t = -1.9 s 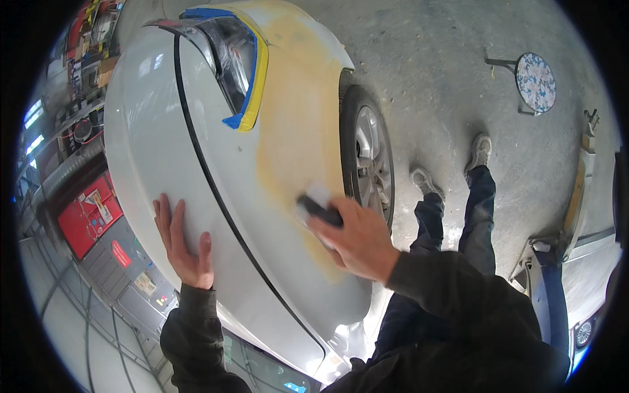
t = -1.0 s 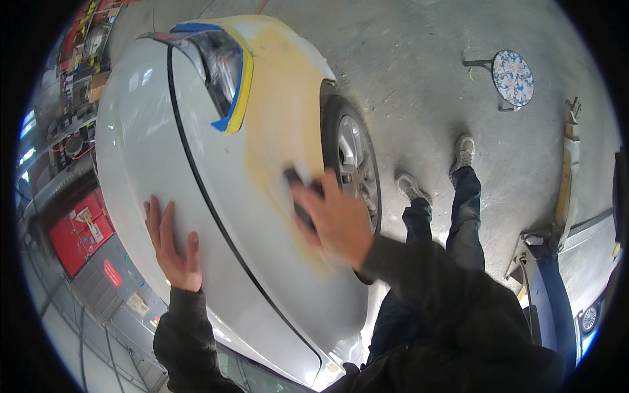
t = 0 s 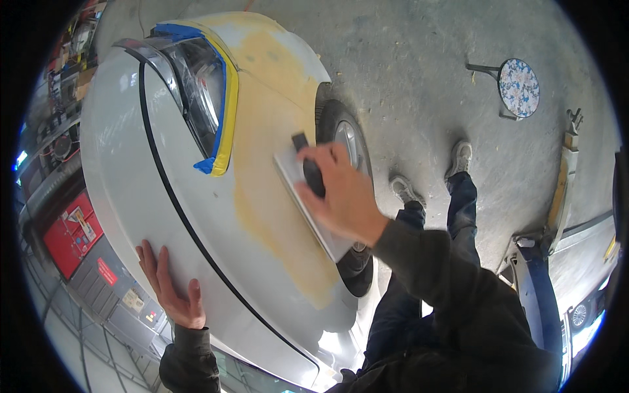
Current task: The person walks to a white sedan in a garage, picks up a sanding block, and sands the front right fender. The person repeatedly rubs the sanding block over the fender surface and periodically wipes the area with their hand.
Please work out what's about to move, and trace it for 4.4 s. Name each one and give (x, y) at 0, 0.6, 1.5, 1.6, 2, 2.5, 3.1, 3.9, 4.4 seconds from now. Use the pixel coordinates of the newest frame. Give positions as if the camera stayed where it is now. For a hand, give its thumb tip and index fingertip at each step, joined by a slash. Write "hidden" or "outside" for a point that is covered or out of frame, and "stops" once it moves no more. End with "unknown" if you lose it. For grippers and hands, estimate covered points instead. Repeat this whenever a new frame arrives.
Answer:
sanding block with black handle: (313, 192) (334, 114) (379, 52) (380, 44) (383, 37) (379, 64) (450, 95) (435, 78) (307, 170)
right hand: (298, 175)/(304, 144) (323, 119)/(331, 91) (372, 55)/(357, 35) (370, 43)/(355, 28) (368, 37)/(352, 26) (359, 58)/(359, 62) (438, 74)/(423, 73) (422, 66)/(408, 47) (296, 177)/(271, 182)

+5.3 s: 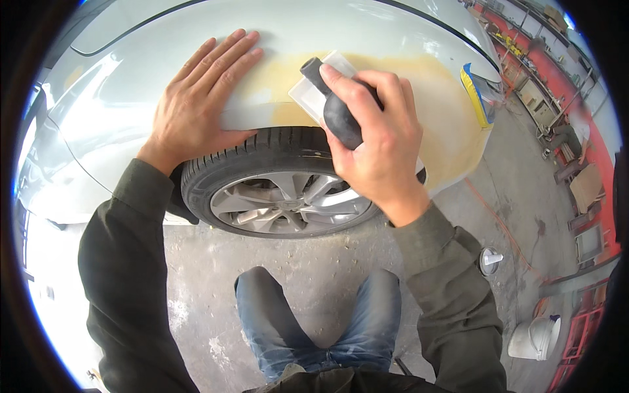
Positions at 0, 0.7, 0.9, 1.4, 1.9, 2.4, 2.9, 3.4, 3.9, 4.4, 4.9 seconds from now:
sanding block with black handle: (339, 113) (458, 157) (381, 116) (379, 116) (434, 145) (435, 150) (450, 184) (426, 262) (422, 298) (417, 248) (455, 166)
left hand: (240, 120)/(264, 47) (217, 110)/(250, 45) (211, 109)/(244, 46) (225, 109)/(244, 44) (204, 104)/(235, 42) (204, 104)/(234, 40) (218, 110)/(243, 41) (412, 174)/(434, 116) (405, 279)/(438, 265) (391, 289)/(395, 244) (263, 117)/(271, 33)
right hand: (340, 119)/(333, 73) (443, 143)/(465, 121) (374, 117)/(397, 76) (370, 120)/(395, 83) (419, 138)/(454, 122) (423, 141)/(456, 128) (446, 172)/(468, 161) (434, 248)/(448, 237) (440, 270)/(427, 262) (423, 254)/(430, 227) (444, 171)/(451, 156)

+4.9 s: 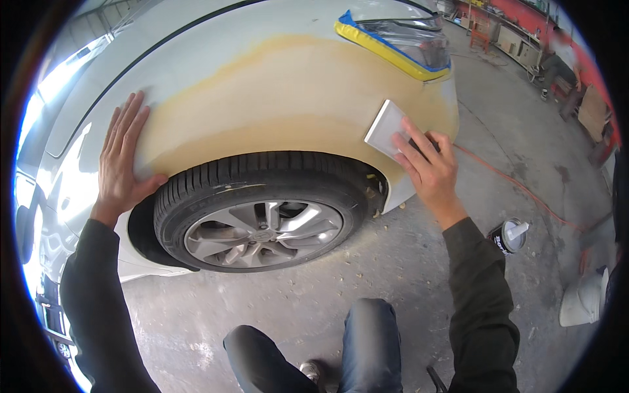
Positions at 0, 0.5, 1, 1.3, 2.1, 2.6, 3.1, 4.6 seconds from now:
sanding block with black handle: (403, 142) (382, 133) (311, 133) (375, 140) (405, 230) (389, 283) (387, 262) (273, 147)
right hand: (394, 154)/(391, 134) (382, 151)/(371, 133) (336, 155)/(317, 134) (382, 155)/(367, 136) (419, 215)/(412, 205) (400, 276)/(395, 258) (406, 271)/(394, 245) (258, 143)/(268, 87)

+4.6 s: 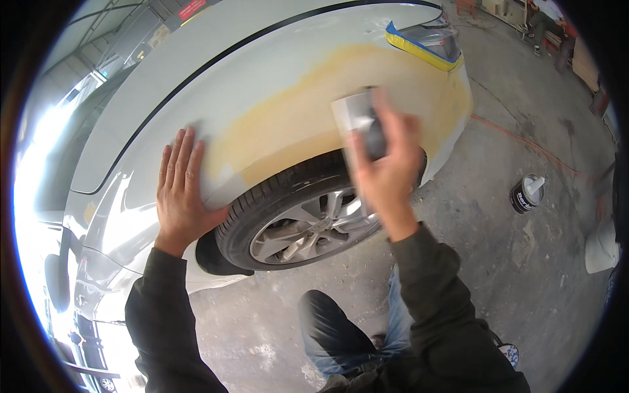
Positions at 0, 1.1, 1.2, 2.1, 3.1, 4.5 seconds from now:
sanding block with black handle: (364, 142) (320, 135) (316, 136) (375, 119) (428, 146) (315, 142)
right hand: (343, 140)/(355, 94) (336, 147)/(344, 96) (312, 157)/(305, 102) (357, 123)/(381, 81) (420, 135)/(447, 114) (305, 156)/(295, 105)

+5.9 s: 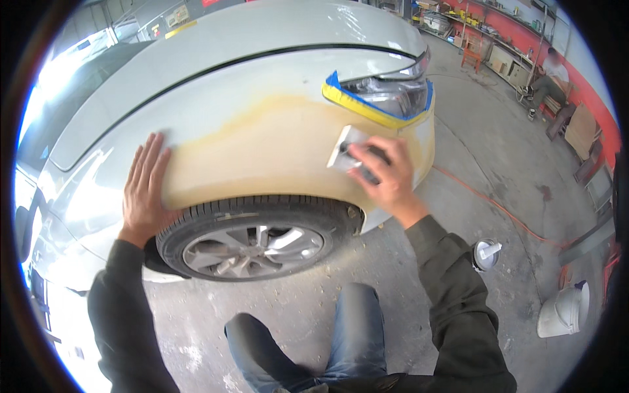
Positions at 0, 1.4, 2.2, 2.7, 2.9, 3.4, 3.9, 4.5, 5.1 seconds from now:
sanding block with black handle: (362, 157) (302, 142) (319, 148) (225, 174) (235, 172) (202, 183) (211, 170) (217, 166) (277, 145)
left hand: (174, 196)/(169, 145) (171, 200)/(165, 153) (157, 210)/(146, 161) (158, 212)/(145, 160) (161, 212)/(145, 162) (168, 209)/(150, 160) (159, 215)/(147, 163) (155, 216)/(149, 164) (144, 218)/(138, 171)
right hand: (352, 168)/(350, 147) (302, 154)/(284, 125) (318, 158)/(301, 132) (237, 184)/(201, 170) (245, 178)/(206, 165) (215, 193)/(177, 176) (223, 181)/(189, 166) (220, 177)/(191, 153) (275, 160)/(262, 131)

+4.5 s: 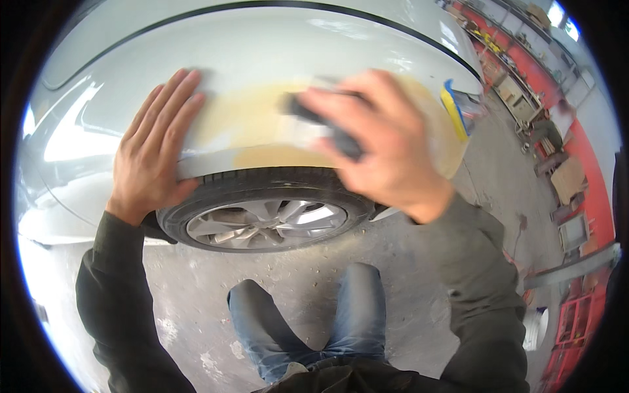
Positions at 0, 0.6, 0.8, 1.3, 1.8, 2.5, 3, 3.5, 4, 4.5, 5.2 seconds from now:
sanding block with black handle: (332, 123) (401, 124) (403, 120) (425, 115) (376, 119) (385, 127) (377, 129) (409, 123) (448, 139) (426, 123) (417, 128)
left hand: (177, 167)/(203, 89) (161, 167)/(179, 96) (164, 165)/(182, 95) (164, 166)/(178, 98) (171, 163)/(188, 95) (181, 158)/(197, 88) (173, 153)/(183, 92) (158, 162)/(157, 103) (164, 159)/(163, 99) (168, 159)/(163, 100) (164, 163)/(166, 103)
right hand: (320, 137)/(307, 94) (388, 138)/(398, 103) (386, 133)/(398, 96) (414, 128)/(424, 92) (368, 136)/(367, 96) (373, 139)/(368, 98) (359, 145)/(369, 108) (394, 135)/(409, 101) (437, 147)/(448, 117) (416, 134)/(427, 99) (409, 141)/(421, 111)

